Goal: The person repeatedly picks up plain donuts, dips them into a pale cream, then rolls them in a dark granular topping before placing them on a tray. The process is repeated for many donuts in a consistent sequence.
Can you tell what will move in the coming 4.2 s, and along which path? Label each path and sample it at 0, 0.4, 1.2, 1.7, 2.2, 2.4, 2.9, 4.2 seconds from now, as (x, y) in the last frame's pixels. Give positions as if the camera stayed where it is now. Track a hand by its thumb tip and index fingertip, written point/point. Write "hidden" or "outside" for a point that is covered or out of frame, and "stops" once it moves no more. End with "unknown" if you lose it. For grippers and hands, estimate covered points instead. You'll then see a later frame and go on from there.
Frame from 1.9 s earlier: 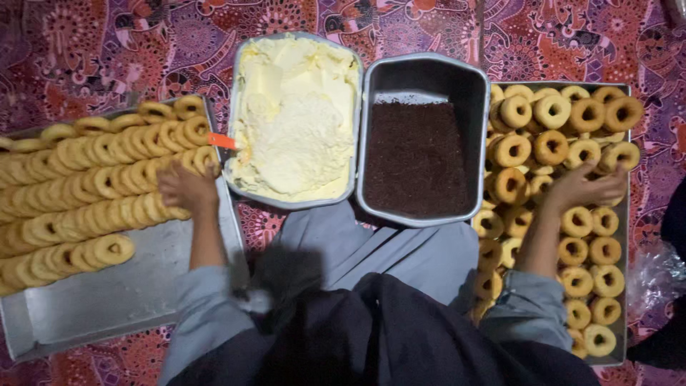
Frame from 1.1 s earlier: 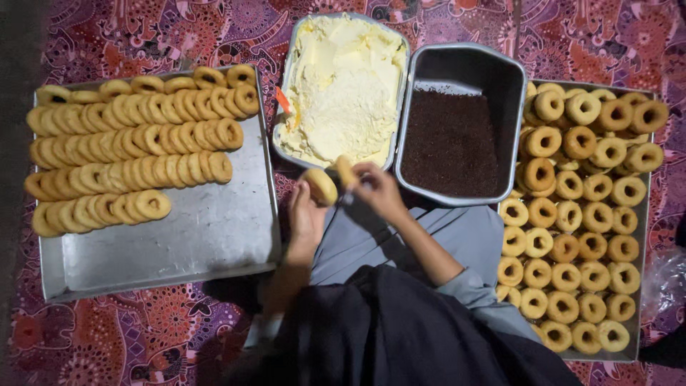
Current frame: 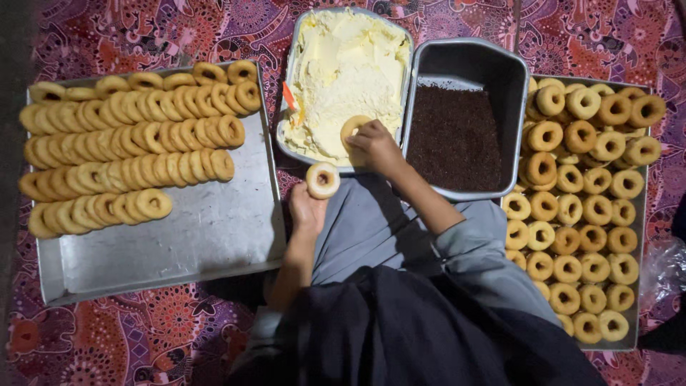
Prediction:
ring donut: (323, 180) (339, 182) (444, 129) (468, 147) (573, 183) (571, 180) hidden hidden
ring donut: (357, 132) (356, 163) (475, 157) (483, 137) (574, 179) (575, 170) stops
ring donut: hidden hidden hidden hidden hidden (200, 163) (211, 177) (319, 190)
ring donut: hidden hidden hidden hidden hidden (209, 163) (222, 172) (340, 165)
left hand: (304, 181)/(318, 170) (322, 176)/(338, 166) (446, 133)/(442, 127) (456, 136)/(461, 136) (263, 177)/(262, 174) (215, 164)/(182, 171) (231, 177)/(211, 168) (302, 175)/(324, 175)
right hand: (348, 165)/(341, 149) (362, 183)/(358, 169) (489, 161)/(485, 149) (492, 142)/(491, 132) (580, 170)/(582, 182) (584, 168)/(618, 181) (423, 170)/(433, 157) (350, 177)/(343, 163)

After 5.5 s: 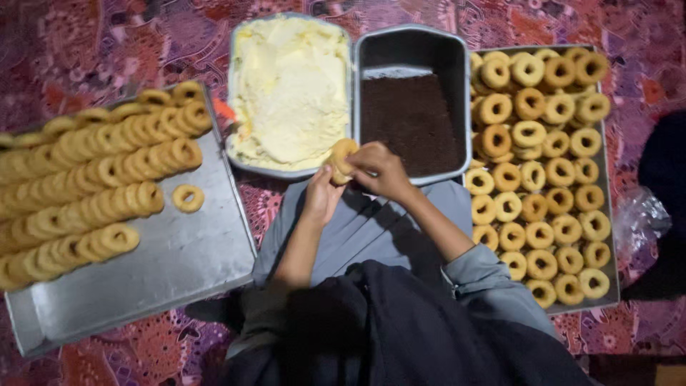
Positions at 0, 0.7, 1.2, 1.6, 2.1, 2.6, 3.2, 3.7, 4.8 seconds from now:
ring donut: (338, 172) (401, 135) (524, 144) (557, 157) hidden hidden hidden hidden hidden
ring donut: (345, 155) (426, 122) (528, 137) (558, 151) (564, 149) stops
ring donut: (188, 197) (188, 197) (188, 197) (188, 197) (192, 187) (231, 204) (284, 221) (262, 199) (417, 137)
ring donut: hidden hidden hidden hidden hidden (230, 209) (288, 222) (272, 208) (378, 158)
left hand: (327, 166)/(339, 158) (387, 128)/(399, 122) (388, 147)/(384, 131) (201, 213)/(195, 218) (191, 186)/(185, 194) (239, 206)/(225, 206) (266, 199)/(282, 197) (253, 198)/(268, 187) (369, 152)/(373, 152)
right hand: (363, 167)/(360, 154) (434, 143)/(435, 127) (531, 145)/(527, 139) (558, 144)/(559, 149) (549, 155)/(566, 160) (370, 177)/(376, 159) (296, 235)/(287, 211) (283, 197)/(275, 186) (409, 155)/(408, 146)

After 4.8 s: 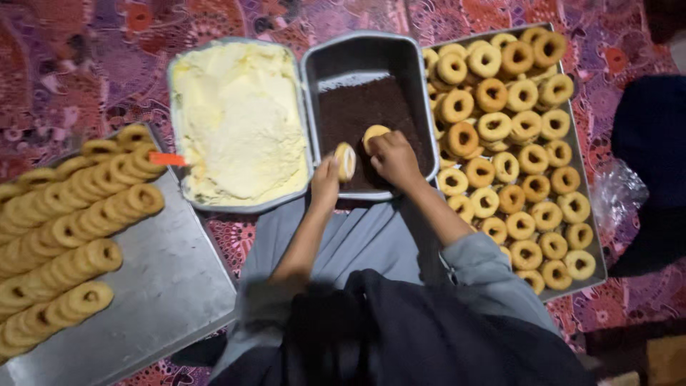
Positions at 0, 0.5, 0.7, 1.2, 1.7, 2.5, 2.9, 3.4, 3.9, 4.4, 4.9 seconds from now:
ring donut: (376, 138) (387, 126) (400, 123) (574, 130) (568, 133) stops
ring donut: (344, 162) (372, 141) (394, 133) (570, 136) hidden hidden hidden hidden hidden hidden hidden
ring donut: hidden hidden hidden hidden hidden hidden hidden hidden (157, 277) (256, 283) (262, 238)
ring donut: hidden hidden hidden hidden hidden hidden hidden hidden (143, 293) (269, 272) (228, 212)
ring donut: hidden hidden hidden hidden hidden hidden hidden hidden (205, 258) (192, 272) (192, 272)
ring donut: hidden hidden hidden hidden hidden hidden hidden hidden (214, 253) (201, 266) (201, 266)
ring donut: hidden hidden hidden hidden hidden hidden hidden hidden (228, 246) (214, 260) (214, 260)
pale ring donut: hidden hidden hidden hidden hidden hidden hidden (1, 334) (143, 283) stops
left hand: (334, 157)/(339, 157) (361, 135)/(373, 129) (380, 132)/(390, 124) (237, 214)/(229, 208) (125, 304)/(90, 326) (172, 259)/(162, 261) (35, 315)/(16, 354) (17, 310)/outside (157, 273)/(142, 283) (276, 281)/(243, 286) (234, 233)/(254, 224)
right hand: (373, 156)/(371, 146) (397, 145)/(395, 132) (407, 133)/(414, 119) (580, 120)/(577, 123) (550, 147)/(577, 152) (250, 271)/(236, 262) (348, 218)/(345, 208) (351, 200)/(350, 194) (319, 227)/(317, 218) (292, 228)/(288, 219) (264, 213)/(260, 199)

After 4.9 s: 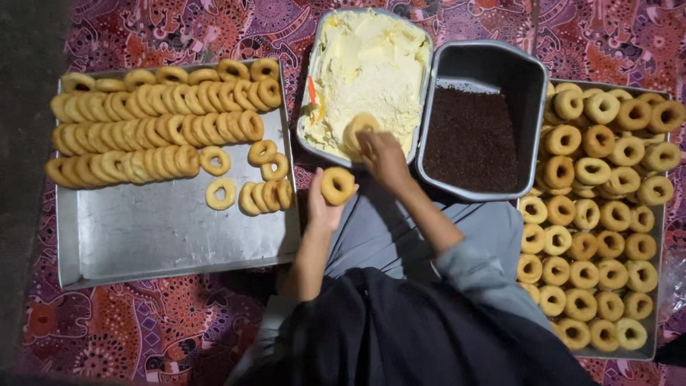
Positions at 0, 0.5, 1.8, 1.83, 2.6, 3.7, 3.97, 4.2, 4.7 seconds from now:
ring donut: (338, 186) (333, 179) (412, 162) (417, 161) (472, 148) hidden hidden hidden hidden
ring donut: (361, 132) (358, 136) (450, 152) (464, 150) (476, 141) (549, 194) stops
ring donut: (249, 198) (249, 198) (249, 198) (249, 198) (249, 198) (251, 185) (270, 204) (311, 211) (229, 228)
ring donut: (262, 197) (262, 197) (262, 197) (262, 197) (262, 197) (262, 184) (259, 212) (345, 199) (352, 205)
left hand: (317, 172)/(334, 172) (310, 172)/(328, 163) (397, 159)/(407, 149) (406, 154)/(415, 149) (456, 141)/(469, 137) (264, 186)/(253, 179) (262, 206)/(244, 208) (305, 215)/(298, 206) (244, 225)/(229, 224)
right hand: (357, 159)/(358, 145) (352, 163)/(347, 147) (456, 165)/(459, 149) (461, 164)/(465, 150) (499, 145)/(521, 128) (494, 194)/(510, 187) (333, 229)/(325, 214) (347, 201)/(344, 186) (358, 213)/(360, 197)

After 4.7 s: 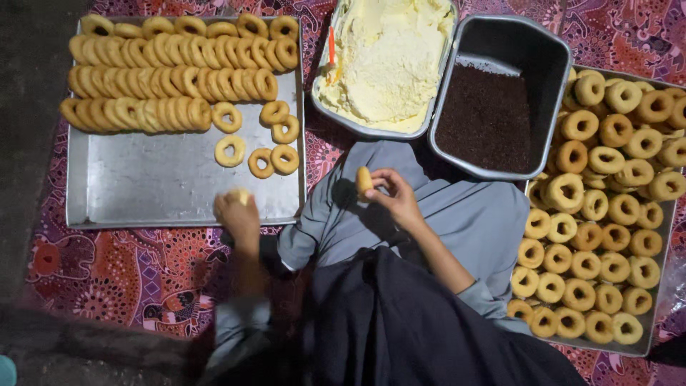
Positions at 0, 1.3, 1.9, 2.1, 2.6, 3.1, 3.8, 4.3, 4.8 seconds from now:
metal baking tray: (184, 123) (184, 123) (184, 123) (184, 123) (184, 123) (184, 123) (171, 138) (175, 152) (175, 152)
ring donut: (237, 198) (341, 150) (389, 152) (445, 141) (482, 131) (601, 193) hidden hidden hidden
ring donut: (364, 183) (361, 110) (426, 120) (483, 145) (531, 123) (618, 187) (601, 191) stops
ring donut: (274, 114) (274, 114) (274, 114) (274, 114) (274, 114) (274, 114) (274, 114) (274, 162) (353, 172)
ring donut: (285, 129) (285, 129) (285, 129) (285, 129) (285, 129) (285, 129) (285, 129) (285, 129) (350, 192)
left hand: (252, 198)/(237, 195) (318, 141)/(343, 137) (370, 140)/(387, 137) (436, 140)/(438, 140) (471, 126)/(486, 126) (405, 143)/(407, 137) (268, 245)/(262, 244) (271, 161)/(258, 170) (334, 177)/(337, 166)
right hand: (369, 193)/(372, 177) (359, 135)/(356, 125) (425, 140)/(426, 131) (478, 147)/(479, 139) (517, 147)/(525, 132) (599, 195)/(598, 192) (612, 213)/(618, 225) (591, 210)/(595, 212) (370, 187)/(377, 160)

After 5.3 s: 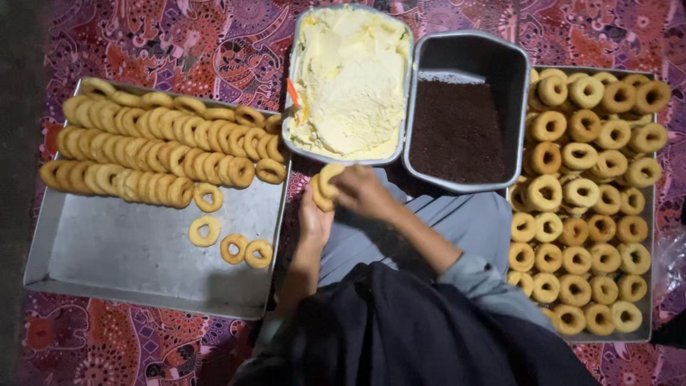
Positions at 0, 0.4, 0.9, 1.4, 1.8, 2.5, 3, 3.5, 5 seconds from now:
ring donut: (333, 179) (322, 168) (349, 148) (466, 153) (490, 156) (620, 183) (613, 195) (610, 188) (610, 188)
ring donut: (320, 194) (319, 185) (335, 176) (422, 170) (447, 144) (611, 189) (612, 201) hidden hidden
ring donut: (234, 249) (234, 249) (234, 249) (234, 249) (234, 249) (234, 249) (234, 249) (239, 228) (331, 125)
ring donut: (258, 254) (258, 254) (258, 254) (258, 254) (258, 254) (258, 254) (258, 254) (242, 233) (295, 158)
left hand: (306, 184)/(322, 177) (301, 176)/(319, 165) (316, 171)/(331, 159) (414, 165)/(419, 165) (446, 141)/(449, 141) (396, 155)/(386, 138) (231, 248)/(233, 263) (238, 226)/(221, 232) (313, 167)/(302, 163)
right hand: (340, 188)/(337, 173) (338, 173)/(334, 162) (349, 178)/(346, 165) (448, 167)/(453, 160) (490, 160)/(491, 150) (611, 187)/(610, 187) (616, 193)/(638, 215) (550, 195)/(565, 193) (340, 132)/(339, 120)

